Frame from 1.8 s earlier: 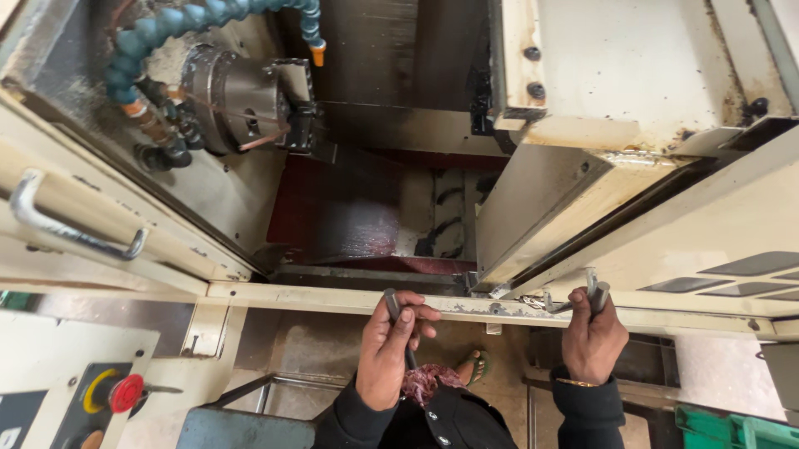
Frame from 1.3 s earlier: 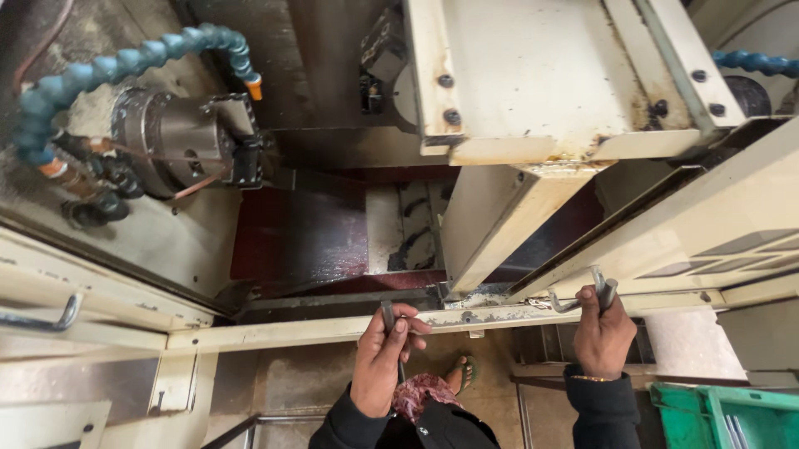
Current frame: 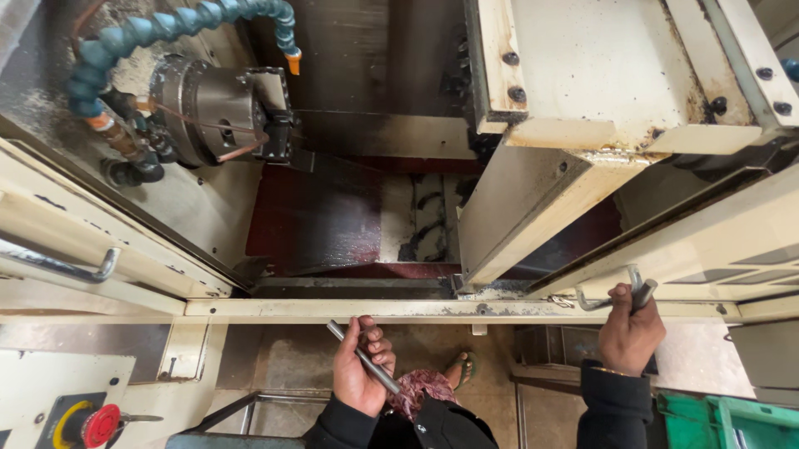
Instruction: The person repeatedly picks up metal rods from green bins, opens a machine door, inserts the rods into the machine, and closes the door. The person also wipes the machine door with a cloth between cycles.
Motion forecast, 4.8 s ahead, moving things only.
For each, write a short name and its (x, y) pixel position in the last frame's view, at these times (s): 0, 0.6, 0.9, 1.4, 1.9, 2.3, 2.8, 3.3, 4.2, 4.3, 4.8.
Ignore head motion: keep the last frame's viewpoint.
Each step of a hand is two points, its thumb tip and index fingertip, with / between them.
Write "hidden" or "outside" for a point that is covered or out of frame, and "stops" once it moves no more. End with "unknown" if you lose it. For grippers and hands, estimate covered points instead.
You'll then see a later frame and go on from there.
steel rod: (363, 357) (364, 361) (362, 361) (363, 359) (365, 357) (368, 359) (366, 361) (368, 359) (342, 364) (338, 346) (347, 186)
steel rod: (642, 296) (637, 298) (638, 297) (640, 297) (641, 297) (639, 297) (641, 298) (644, 297) (715, 298) (722, 305) (405, 288)
cream sliding machine door with metal handle: (712, 243) (729, 241) (726, 240) (728, 242) (725, 243) (723, 243) (721, 244) (723, 244) (740, 269) (725, 269) hidden
left hand: (351, 321)/(365, 326) (351, 324)/(366, 330) (351, 323)/(364, 330) (351, 322)/(365, 328) (353, 321)/(367, 327) (355, 322)/(369, 328) (353, 325)/(368, 331) (355, 324)/(370, 329) (338, 329)/(355, 337) (351, 325)/(367, 331) (343, 196)/(348, 185)
right hand: (622, 285)/(618, 293) (616, 286)/(614, 293) (617, 286)/(615, 293) (621, 284)/(617, 294) (621, 285)/(616, 295) (620, 285)/(616, 293) (620, 287)/(615, 294) (623, 286)/(618, 293) (696, 294)/(691, 300) (694, 306)/(712, 306) (410, 288)/(407, 281)

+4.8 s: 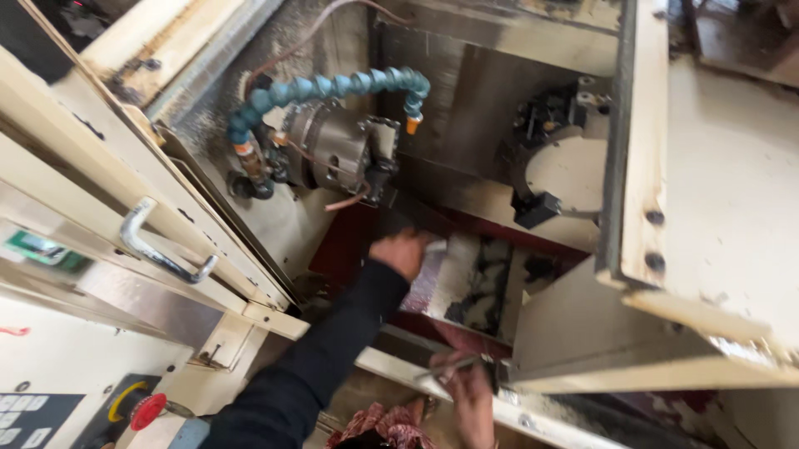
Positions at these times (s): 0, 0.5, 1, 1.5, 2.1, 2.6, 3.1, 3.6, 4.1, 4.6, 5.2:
steel rod: (424, 247) (355, 322) (354, 324) (366, 327) (358, 326) (475, 427) (646, 437) (644, 436) hidden hidden (758, 300)
steel rod: (449, 368) (421, 186) (398, 169) (400, 169) (395, 171) hidden hidden hidden hidden hidden hidden
machined steel rod: hidden hidden hidden hidden hidden hidden (777, 303) (692, 289) (628, 359) (551, 442) (443, 403)
left hand: (417, 255)/(425, 246) (353, 327)/(361, 312) (359, 326)/(364, 311) (359, 327)/(363, 313) (355, 331)/(363, 315) (515, 430)/(521, 416) (727, 329)/(726, 324) (646, 271)/(660, 276) (625, 352)/(628, 351) (550, 440)/(561, 427) (439, 401)/(439, 386)
right hand: (455, 371)/(454, 361) (458, 185)/(433, 168) (398, 166)/(430, 162) (397, 165)/(425, 168) (389, 179)/(419, 173) (493, 445)/(499, 417) (653, 441)/(668, 431) (660, 434)/(681, 428) (687, 379)/(681, 360) (726, 296)/(707, 292) (717, 289)/(719, 276)

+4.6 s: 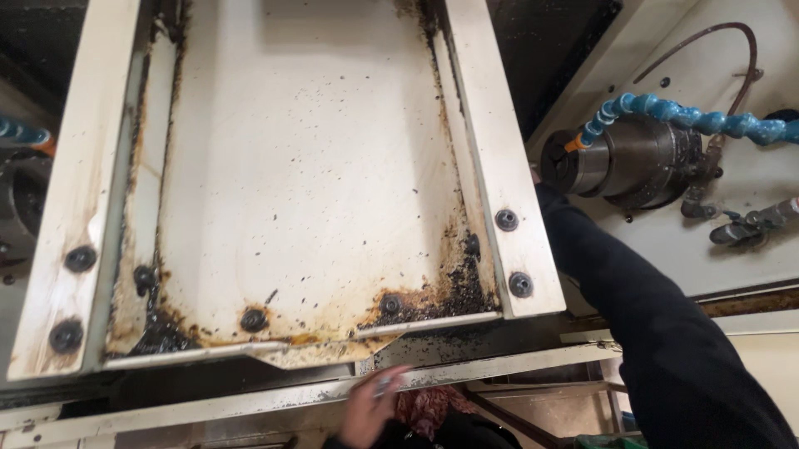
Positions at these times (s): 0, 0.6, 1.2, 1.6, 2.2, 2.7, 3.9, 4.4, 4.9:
machined steel rod: (382, 388) (286, 400) (286, 402) (285, 409) (288, 407) (287, 406) hidden hidden hidden
left hand: (393, 380)/(403, 361) (294, 394)/(294, 377) (293, 395)/(296, 377) (292, 399)/(293, 384) stops
right hand: (508, 173)/(497, 175) (503, 168)/(503, 155) (530, 176)/(530, 157) (577, 160)/(575, 136) (570, 165)/(575, 140) (540, 171)/(551, 157) (460, 161)/(458, 160) (432, 183)/(432, 177) (536, 288)/(541, 266)

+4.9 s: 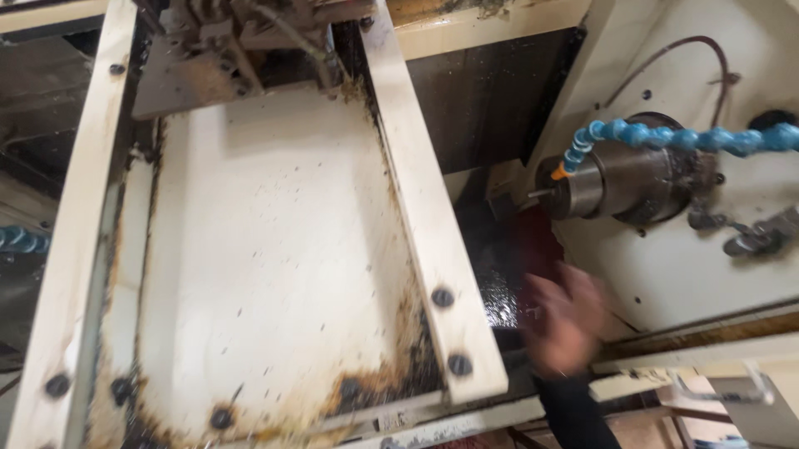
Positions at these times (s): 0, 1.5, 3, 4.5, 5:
cream sliding machine door with metal handle: (743, 387) hidden (486, 379) outside outside
left hand: (323, 428)/(325, 415) outside outside outside outside

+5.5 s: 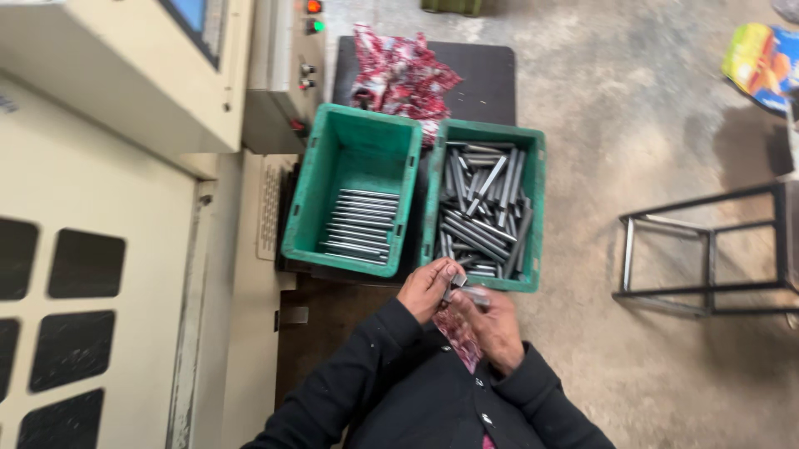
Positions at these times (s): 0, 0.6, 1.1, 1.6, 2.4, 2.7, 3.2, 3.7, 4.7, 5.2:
machined steel rod: (452, 284) (361, 207) hidden hidden hidden hidden hidden hidden hidden hidden
steel rod: (472, 298) (585, 350) outside outside outside outside outside outside outside outside
left hand: (447, 265)/(455, 273) (359, 213)/(360, 199) (714, 447)/outside outside outside outside outside outside outside outside
right hand: (465, 296)/(458, 299) (591, 321)/(578, 336) outside outside outside outside outside outside outside outside

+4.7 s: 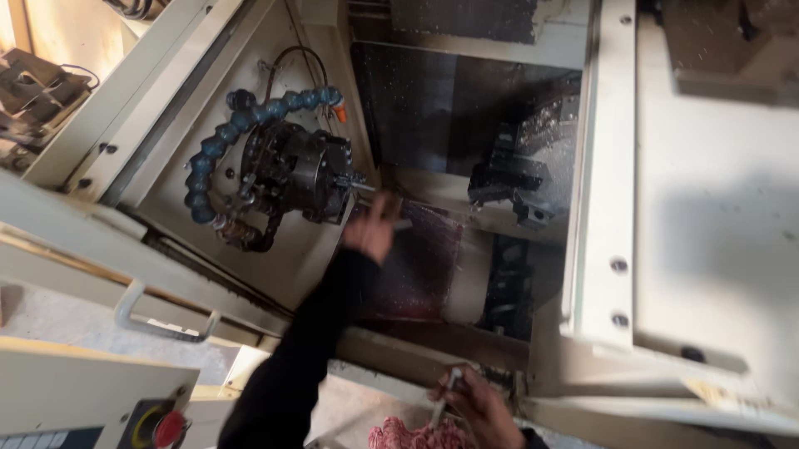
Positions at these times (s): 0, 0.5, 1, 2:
steel rod: (392, 224) (415, 237) (373, 334) (371, 327)
steel rod: (446, 397) (452, 320) (399, 197) (363, 175)
left hand: (381, 233)/(388, 216) (406, 242)/(418, 227) (370, 345)/(374, 325) (366, 336)/(371, 317)
right hand: (458, 390)/(450, 386) (465, 316)/(472, 301) (430, 195)/(409, 187) (355, 173)/(389, 165)

